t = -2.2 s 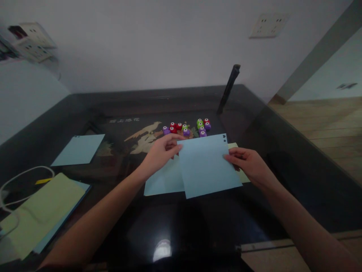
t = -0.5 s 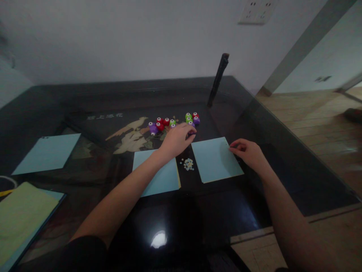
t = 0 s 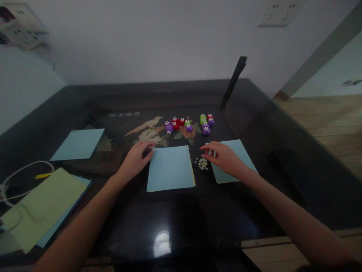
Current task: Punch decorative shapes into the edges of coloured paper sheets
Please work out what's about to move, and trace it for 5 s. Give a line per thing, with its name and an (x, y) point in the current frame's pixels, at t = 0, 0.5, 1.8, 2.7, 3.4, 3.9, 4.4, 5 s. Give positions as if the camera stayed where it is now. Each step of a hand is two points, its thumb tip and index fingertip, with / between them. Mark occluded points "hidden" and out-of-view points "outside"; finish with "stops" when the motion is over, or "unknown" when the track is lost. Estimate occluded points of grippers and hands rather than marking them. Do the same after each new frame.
light blue paper sheet: (170, 168) (171, 167) (177, 163) (174, 158) (174, 158) (177, 161) (183, 171) (182, 170)
purple craft punch: (189, 128) (189, 128) (189, 128) (189, 128) (189, 128) (213, 145) (213, 152) (211, 153)
left hand: (153, 150)/(156, 145) (161, 161)/(159, 147) (164, 157)/(162, 164) (162, 152)/(162, 157) (162, 153)/(162, 159) (164, 156)/(164, 161) (172, 163)/(164, 172) (170, 163)/(168, 167)
right hand: (202, 155)/(200, 151) (186, 156)/(186, 145) (194, 151)/(199, 150) (192, 130)/(191, 125) (191, 130)/(191, 126) (207, 151)/(208, 142) (208, 159)/(208, 147) (211, 152)/(208, 147)

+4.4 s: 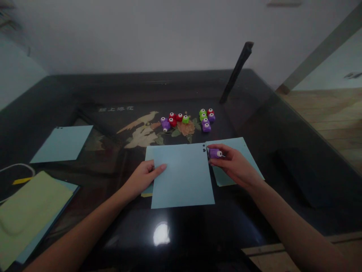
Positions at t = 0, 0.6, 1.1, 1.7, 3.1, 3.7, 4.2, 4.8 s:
purple craft punch: (215, 153) (213, 153) (212, 154) (213, 155) (209, 159) stops
left hand: (169, 166)/(160, 175) (166, 166)/(165, 170) (167, 168)/(164, 173) (166, 168)/(164, 173) (169, 170)/(166, 176) stops
right hand: (209, 161)/(209, 147) (213, 154)/(209, 147) (212, 153)/(207, 152) (213, 153)/(208, 155) (206, 160)/(205, 156) stops

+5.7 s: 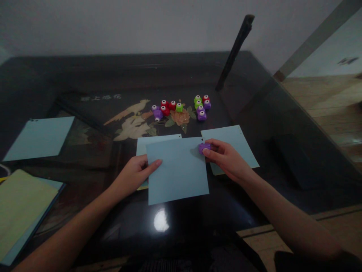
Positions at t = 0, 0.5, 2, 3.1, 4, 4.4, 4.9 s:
right hand: (201, 151)/(201, 147) (202, 151)/(201, 146) (201, 150)/(201, 146) (201, 149)/(203, 148) (198, 149)/(200, 147) (198, 149)/(198, 147) (202, 144)/(199, 143)

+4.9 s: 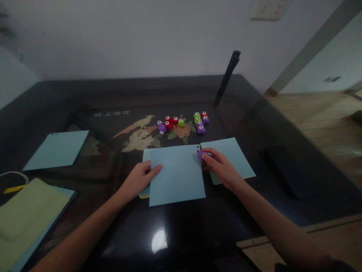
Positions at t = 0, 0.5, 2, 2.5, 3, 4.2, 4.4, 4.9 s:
light blue paper sheet: (176, 174) (172, 170) (166, 165) (164, 161) (175, 156) (231, 159) (231, 160) (228, 163)
purple craft punch: (201, 155) (205, 152) (208, 124) stops
left hand: (163, 167)/(160, 174) (159, 163)/(156, 169) (155, 158)/(154, 163) (151, 155)/(152, 160) (154, 149)/(151, 148) (207, 149)/(209, 137) (206, 148)/(207, 140) (210, 133)/(211, 132)
right hand: (201, 154)/(199, 154) (206, 151)/(202, 146) (205, 123)/(209, 122) (183, 149)/(187, 151) (194, 143)/(197, 142) (239, 151)/(238, 143) (238, 152)/(238, 143) (241, 146)/(239, 144)

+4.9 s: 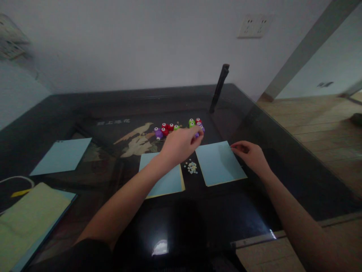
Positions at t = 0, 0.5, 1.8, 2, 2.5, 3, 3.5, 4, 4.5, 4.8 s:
light blue paper sheet: (165, 180) (165, 180) (156, 169) (165, 170) (170, 179) (168, 176) (166, 172) stops
left hand: (200, 137)/(201, 137) (145, 155)/(148, 149) (145, 152)/(143, 149) (156, 164)/(156, 164) (159, 175)/(160, 177) (157, 172)/(157, 177) (156, 169)/(158, 171) stops
right hand: (231, 149)/(231, 148) (183, 151)/(182, 147) (174, 155)/(175, 149) (183, 154)/(185, 149) (188, 167)/(194, 167) (189, 164)/(192, 166) (183, 126)/(182, 126) (175, 131)/(175, 127) (177, 137)/(175, 132) (176, 132)/(177, 129)

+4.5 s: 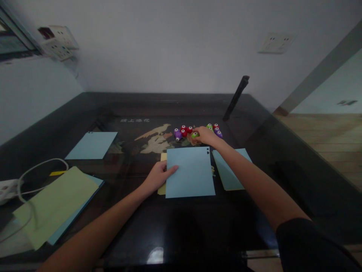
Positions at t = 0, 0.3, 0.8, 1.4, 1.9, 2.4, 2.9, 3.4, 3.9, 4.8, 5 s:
light blue paper sheet: (189, 172) (189, 171) (192, 176) (191, 191) stops
green craft punch: (195, 135) (198, 132) (223, 161) (225, 165) (225, 168) (224, 169) (224, 169) (221, 171) stops
left hand: (179, 167)/(179, 169) (179, 167)/(178, 169) (181, 169)/(180, 172) (180, 182)/(179, 186) (181, 181)/(179, 185) (181, 181)/(179, 186) (181, 182)/(180, 186) stops
right hand: (194, 140)/(192, 135) (195, 135)/(196, 132) (226, 162)/(219, 156) (226, 164)/(220, 166) (224, 169)/(219, 171) (222, 171)/(218, 171) (221, 173)/(218, 170) (217, 176)/(217, 172) stops

